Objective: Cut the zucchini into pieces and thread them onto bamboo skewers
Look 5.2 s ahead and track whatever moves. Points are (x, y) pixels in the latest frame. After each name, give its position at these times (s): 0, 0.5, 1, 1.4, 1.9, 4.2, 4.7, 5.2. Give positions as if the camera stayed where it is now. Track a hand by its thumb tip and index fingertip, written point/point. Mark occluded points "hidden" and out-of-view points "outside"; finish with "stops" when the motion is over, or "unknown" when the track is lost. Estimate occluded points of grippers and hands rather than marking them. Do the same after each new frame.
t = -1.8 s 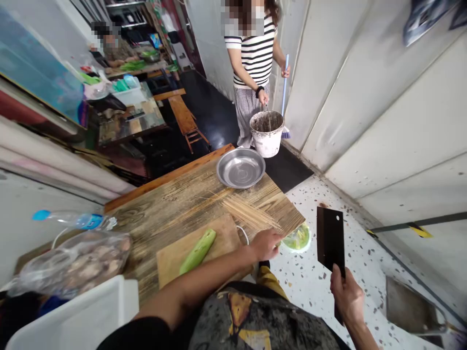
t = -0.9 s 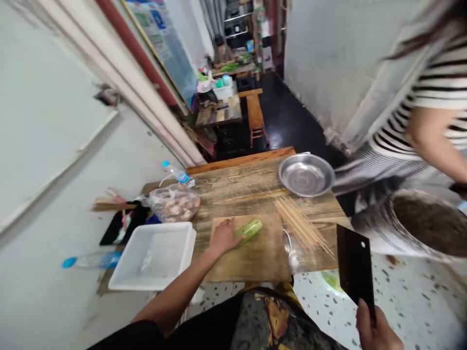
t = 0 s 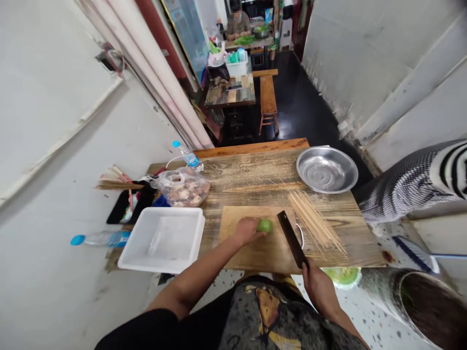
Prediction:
black cleaver: (291, 239) (285, 240) (280, 237) (292, 244) (294, 251) hidden hidden (311, 240)
green zucchini: (255, 226) (253, 231) (253, 231) (256, 226) (261, 229) (219, 180) (222, 179) (246, 212)
left hand: (265, 234)/(261, 221) (266, 234)/(261, 221) (266, 234)/(261, 222) (266, 228)/(264, 215) (286, 233)/(286, 222) (226, 187)/(220, 178) (227, 171)/(223, 169) (230, 193)/(254, 198)
right hand: (304, 264)/(302, 264) (300, 266)/(296, 266) (293, 260)/(292, 262) (311, 273)/(312, 265) (315, 280)/(316, 265) unknown

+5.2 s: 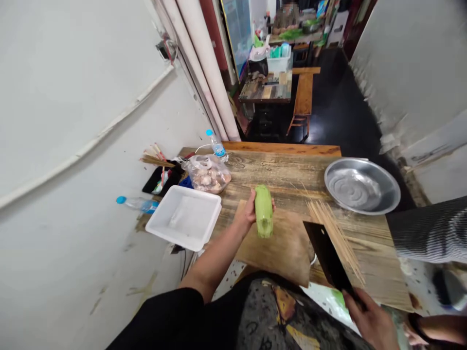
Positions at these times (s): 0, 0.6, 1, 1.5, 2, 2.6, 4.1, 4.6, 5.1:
black cleaver: (328, 257) (316, 243) (297, 233) (295, 233) (283, 229) (284, 228) (277, 228) (279, 236) (310, 228)
green zucchini: (263, 211) (268, 235) (260, 227) (259, 230) (259, 231) (256, 232) (256, 230) (258, 232) (271, 232)
left hand: (251, 188)/(273, 198) (285, 253)/(288, 244) (285, 242)/(287, 238) (278, 248)/(282, 240) (278, 247)/(280, 240) (277, 247)/(280, 242) (281, 251)/(282, 247) (275, 249)/(279, 243) (277, 241)/(284, 233)
right hand: (345, 286)/(348, 292) (325, 270)/(328, 275) (310, 255)/(312, 258) (311, 254)/(314, 257) (301, 246)/(305, 249) (300, 242)/(304, 244) (292, 244)/(295, 248) (296, 253)/(299, 258) (320, 251)/(322, 259)

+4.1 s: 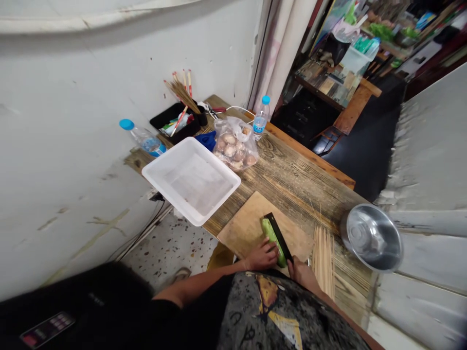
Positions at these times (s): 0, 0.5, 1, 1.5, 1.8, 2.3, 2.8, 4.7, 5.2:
black cleaver: (279, 237) (278, 246) (319, 259) (317, 274) (319, 283) (293, 272) (291, 264) (287, 272) (286, 271)
green zucchini: (273, 241) (282, 251) (302, 262) (283, 256) (289, 264) (289, 264) (289, 257) (308, 263) (308, 265)
pale zucchini half: hidden (288, 238) (288, 238) (288, 238) (284, 240) (281, 202) stops
left hand: (274, 261)/(276, 257) (271, 257)/(277, 253) (277, 251)/(286, 247) (260, 250)/(263, 233) (278, 250)/(292, 243) (283, 212)/(285, 198) (270, 253)/(276, 240) (273, 255)/(274, 256) (271, 252)/(275, 254)
right hand: (289, 261)/(289, 265) (289, 270)/(288, 275) (323, 288)/(315, 291) (321, 304)/(309, 303) (319, 312)/(309, 312) (297, 306)/(291, 304) (296, 303)/(292, 291) (295, 320)/(288, 306) (293, 319)/(286, 305)

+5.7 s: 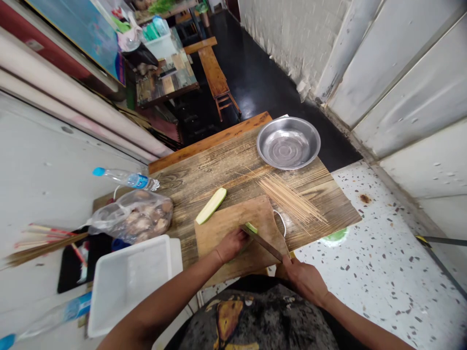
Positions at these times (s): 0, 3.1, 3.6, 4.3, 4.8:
black cleaver: (263, 243) (260, 239) (257, 243) (257, 242) (254, 245)
right hand: (295, 270)/(286, 266) (289, 263)/(281, 259) (289, 270)/(282, 268) (284, 270)/(278, 265) (283, 274)/(275, 269)

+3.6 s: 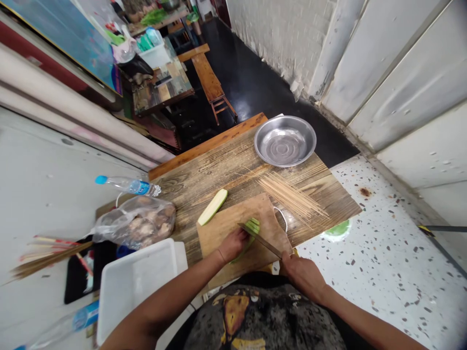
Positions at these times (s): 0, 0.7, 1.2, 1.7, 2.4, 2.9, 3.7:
black cleaver: (260, 240) (260, 239) (258, 243) (258, 244) (257, 244) (253, 247) (250, 249)
right hand: (294, 264)/(287, 263) (289, 264)/(283, 260) (289, 269)/(280, 264) (286, 269)/(281, 265) (283, 268)/(278, 264) (282, 274)/(276, 272) (279, 276)/(274, 273)

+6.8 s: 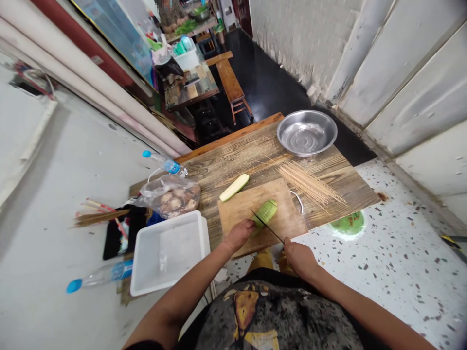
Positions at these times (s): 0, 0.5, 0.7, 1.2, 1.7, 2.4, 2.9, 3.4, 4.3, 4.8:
black cleaver: (267, 226) (263, 232) (263, 232) (267, 232) (263, 233) (264, 231) (262, 234) (265, 235) (264, 232) (305, 229)
left hand: (254, 230)/(259, 229) (255, 230)/(259, 227) (254, 230)/(258, 229) (254, 230)/(258, 230) (252, 231)/(258, 230) (247, 233)/(250, 231) (252, 233)/(257, 231) (253, 233)/(257, 232) (258, 237)/(251, 222) (239, 222)/(252, 222)
right hand: (291, 250)/(287, 247) (290, 260)/(285, 259) (291, 261)/(286, 258) (290, 255)/(286, 252) (289, 260)/(285, 259) (285, 253)/(286, 253) (286, 259)/(284, 259) (284, 256)/(286, 259) (282, 251)/(284, 253) (316, 261)/(318, 263)

